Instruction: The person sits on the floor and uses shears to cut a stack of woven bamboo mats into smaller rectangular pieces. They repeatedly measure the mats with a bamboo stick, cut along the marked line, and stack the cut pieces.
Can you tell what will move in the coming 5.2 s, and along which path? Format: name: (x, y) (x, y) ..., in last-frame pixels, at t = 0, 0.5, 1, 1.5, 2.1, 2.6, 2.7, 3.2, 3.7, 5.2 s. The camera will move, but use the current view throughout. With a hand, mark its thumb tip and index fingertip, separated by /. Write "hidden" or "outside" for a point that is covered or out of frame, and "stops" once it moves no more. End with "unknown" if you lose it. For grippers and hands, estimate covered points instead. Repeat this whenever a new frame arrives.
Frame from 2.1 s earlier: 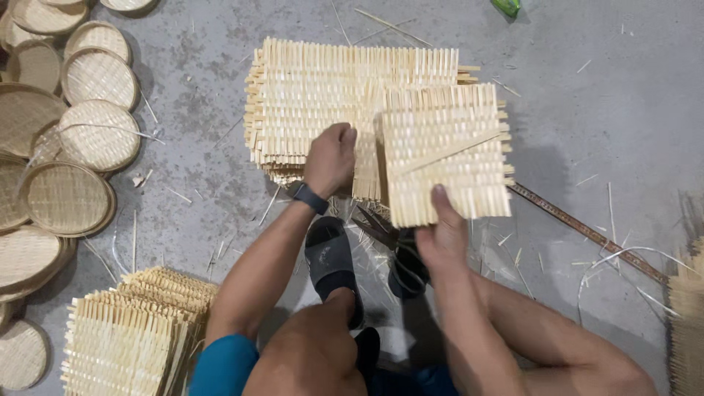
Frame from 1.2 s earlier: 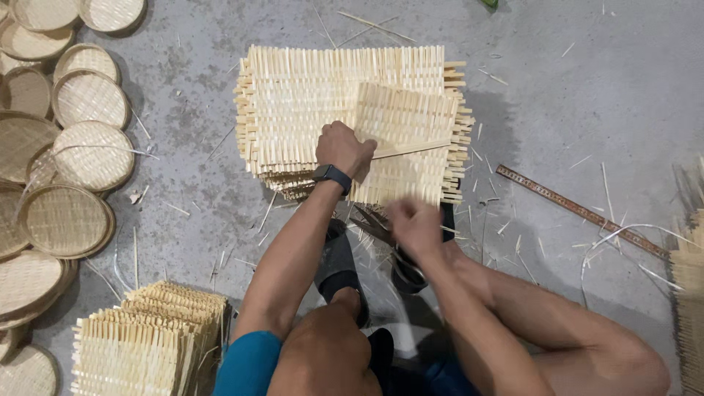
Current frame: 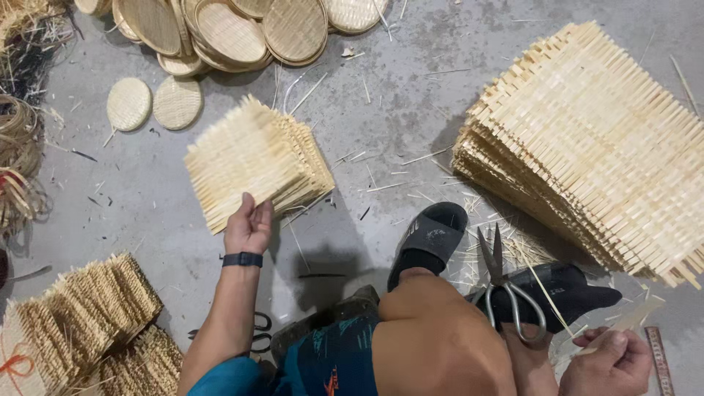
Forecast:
flat bamboo measuring stick: (621, 324) (629, 323) (599, 293) (583, 271) outside (670, 286) (667, 285) (660, 284) (659, 287) (640, 270)
bunch of square woven bamboo pieces: (244, 163) (264, 178) stops
bunch of woven bamboo mats: (600, 148) (600, 148) (648, 177) (649, 171) outside (647, 177) (643, 172) (639, 173) (651, 172) (644, 176)
left hand: (246, 196)/(251, 196) (324, 196)/(338, 214) (540, 139)/(521, 116) (547, 128)/(538, 94) (559, 151)/(556, 139) (530, 115)/(524, 100) (531, 114)/(526, 93) (533, 119)/(532, 85) (538, 120)/(546, 87) (529, 132)/(516, 95)
right hand: (617, 341)/(607, 341) (597, 319)/(586, 323) (568, 282)/(550, 289) (552, 263)/(535, 272) outside (651, 245)/(662, 256) (646, 245)/(659, 255) (643, 245)/(656, 257) (640, 247)/(659, 254) (624, 228)/(623, 235)

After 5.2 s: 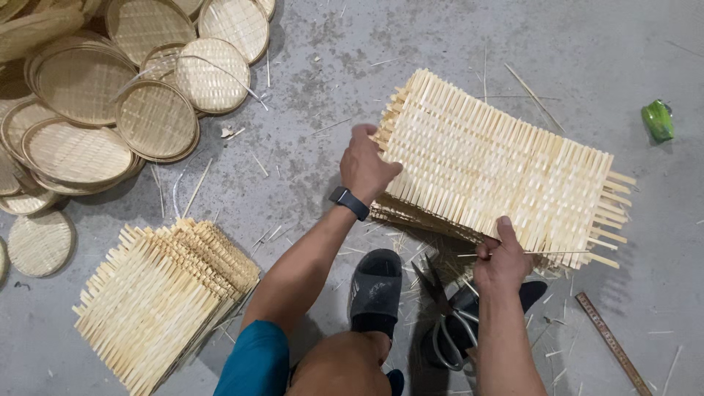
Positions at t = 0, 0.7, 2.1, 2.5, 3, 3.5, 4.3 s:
large metal shears: (445, 311) (445, 311) (445, 311) (445, 311) (441, 317) (499, 337) (480, 372)
flat bamboo measuring stick: (526, 253) (541, 281) (395, 203) (409, 202) (406, 197) stops
bunch of woven bamboo mats: (500, 171) (512, 169) (473, 187) (466, 186) (461, 190) stops
left hand: (396, 166)/(373, 136) (394, 186)/(390, 157) (380, 200)/(380, 191) (379, 198)/(377, 186) (377, 196)/(376, 183) (376, 195)/(375, 180) (376, 193)/(373, 178)
right hand: (502, 221)/(505, 225) (537, 257)/(525, 257) (417, 213)/(414, 201) (455, 337)/(468, 310) (446, 355)/(480, 337) (468, 356)/(470, 338) outside/(474, 382)

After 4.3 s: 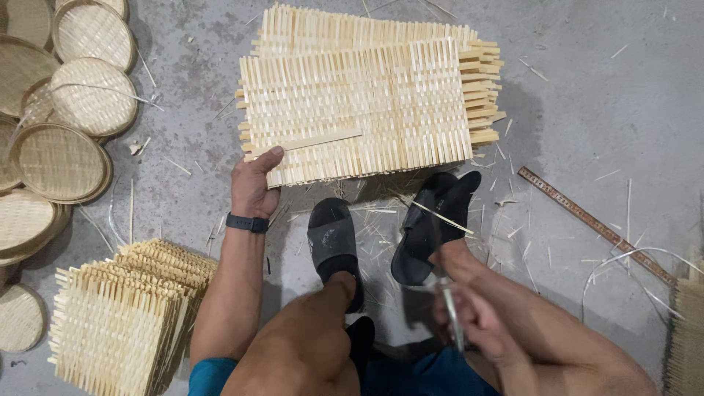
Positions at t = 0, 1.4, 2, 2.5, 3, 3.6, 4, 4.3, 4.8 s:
large metal shears: (444, 280) (375, 215) (379, 213) (377, 208) (373, 191) (375, 185) (382, 187) (373, 172) (374, 159)
flat bamboo measuring stick: (310, 142) (310, 143) (314, 153) (318, 144) (317, 156) (313, 160) (311, 162) (309, 166) (301, 169)
bunch of woven bamboo mats: (357, 112) (364, 109) (371, 112) (374, 109) (361, 123) (364, 125) (364, 125) (360, 128) (354, 135)
left hand: (277, 151)/(273, 138) (323, 166)/(330, 164) (330, 165)/(335, 161) (332, 163)/(339, 158) (334, 166)/(335, 160) (335, 173)/(344, 172) (332, 178)/(340, 174) (332, 180)/(339, 173) (332, 184)/(339, 179)
right hand: (450, 325)/(441, 291) (360, 232)/(371, 243) (360, 225)/(367, 230) (370, 217)/(371, 231) (361, 201)/(367, 214) (364, 199)/(366, 200) (372, 200)/(369, 205) (362, 194)/(363, 180) (369, 164)/(363, 168)

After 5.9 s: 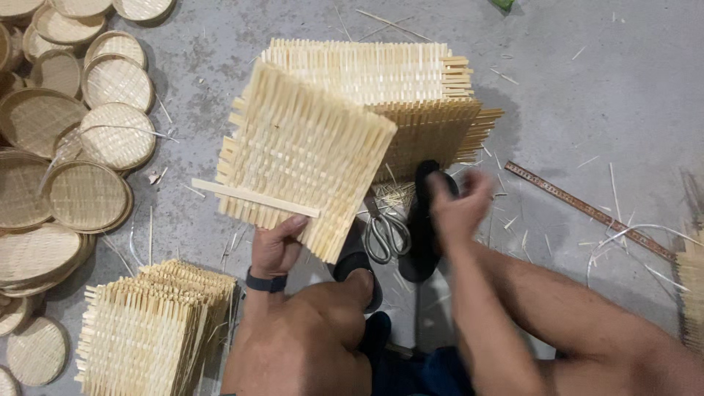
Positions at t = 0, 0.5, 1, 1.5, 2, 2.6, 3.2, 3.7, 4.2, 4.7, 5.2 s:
flat bamboo measuring stick: (256, 198) (240, 208) (312, 243) (312, 243) (312, 243) (312, 243) (312, 243) (296, 246) (373, 204) (403, 222) (500, 145)
bunch of woven bamboo mats: (303, 160) (284, 180) (317, 174) (303, 141) (338, 137) (82, 276) (126, 341) (129, 330) stops
woven bamboo mat halves with long fringe: (435, 137) (439, 137) (519, 135) (382, 127) hidden hidden hidden hidden hidden hidden hidden
bunch of woven bamboo mats: (368, 75) (368, 75) (368, 75) (368, 75) (368, 75) (368, 75) (368, 75) (368, 75) (368, 75) (365, 71) (402, 88)
left hand: (300, 220)/(291, 192) (276, 228)/(265, 200) (283, 161)/(288, 151) (273, 104)/(263, 91) (317, 159)/(319, 155) (124, 318)/(128, 298) (155, 351)/(165, 340) (150, 340)/(172, 325) (262, 142)/(242, 138) (291, 110)/(280, 104) (289, 125)/(282, 115)
right hand: (428, 181)/(461, 178) (468, 149)/(472, 133) (573, 141)/(582, 114) (425, 107)/(428, 96) (374, 125)/(381, 117) (473, 173)/(470, 187) (476, 197)/(475, 206) (309, 249)/(300, 230) (383, 211)/(380, 209) (397, 218)/(394, 212) (460, 136)/(455, 132)

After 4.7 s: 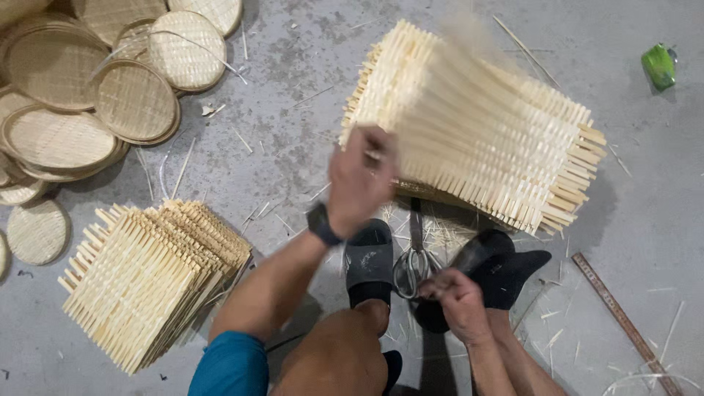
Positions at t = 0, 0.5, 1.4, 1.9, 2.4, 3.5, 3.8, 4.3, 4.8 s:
flat bamboo measuring stick: (440, 290) (604, 289) (553, 211) (599, 283) (550, 209) (542, 222) (392, 194) (374, 179) (386, 178)
bunch of woven bamboo mats: (484, 126) (507, 154) (485, 129) (555, 170) (489, 133) (462, 165) (457, 165) (456, 161) (442, 158)
left hand: (395, 149)/(387, 138) (379, 154)/(374, 136) (374, 130)/(372, 111) (406, 170)/(394, 150) (374, 123)/(359, 107) (359, 170)/(360, 155) (352, 182)/(353, 168) (380, 186)/(376, 173) (373, 182)/(371, 177)
right hand: (438, 288)/(438, 279) (565, 261)/(557, 246) (511, 207)/(504, 211) (568, 245)/(563, 242) (494, 184)/(502, 193) (522, 248)/(513, 250) (431, 214)/(436, 201) (396, 185)/(397, 175) (399, 281)/(415, 269)

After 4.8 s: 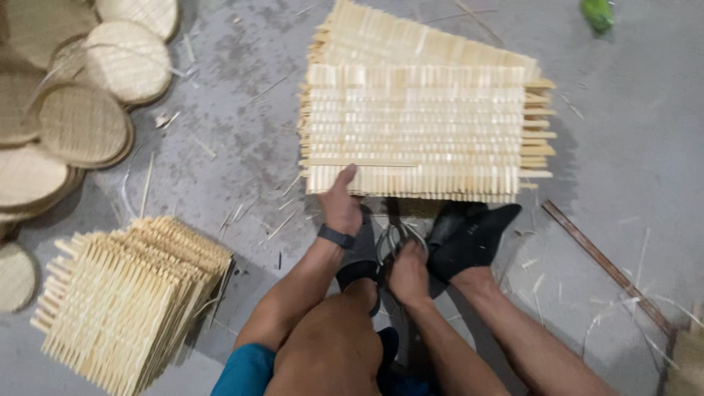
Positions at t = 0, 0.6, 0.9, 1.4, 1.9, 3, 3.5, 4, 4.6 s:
large metal shears: (398, 233) (429, 284) (431, 270) (414, 231) (420, 231) (421, 227) (422, 210) (418, 200) (414, 197)
flat bamboo measuring stick: (363, 163) (358, 164) (361, 164) (361, 165) (362, 165) (359, 177) stops
bunch of woven bamboo mats: (416, 132) (412, 131) (420, 133) (419, 132) (416, 134) (420, 136) (430, 136) stops
left hand: (351, 169)/(348, 164) (349, 169)/(343, 160) (350, 172)/(343, 161) (352, 172)/(346, 162) (352, 172)/(348, 163) (372, 181)/(378, 180) (375, 181)/(376, 172) (374, 185)/(373, 177) (374, 186)/(369, 175)
right hand: (395, 261)/(408, 247) (415, 296)/(416, 302) (409, 287)/(409, 287) (399, 242)/(397, 255) (417, 240)/(403, 257) (407, 241)/(405, 257) (404, 223)/(409, 238) (406, 217)/(406, 222) (400, 216)/(401, 221)

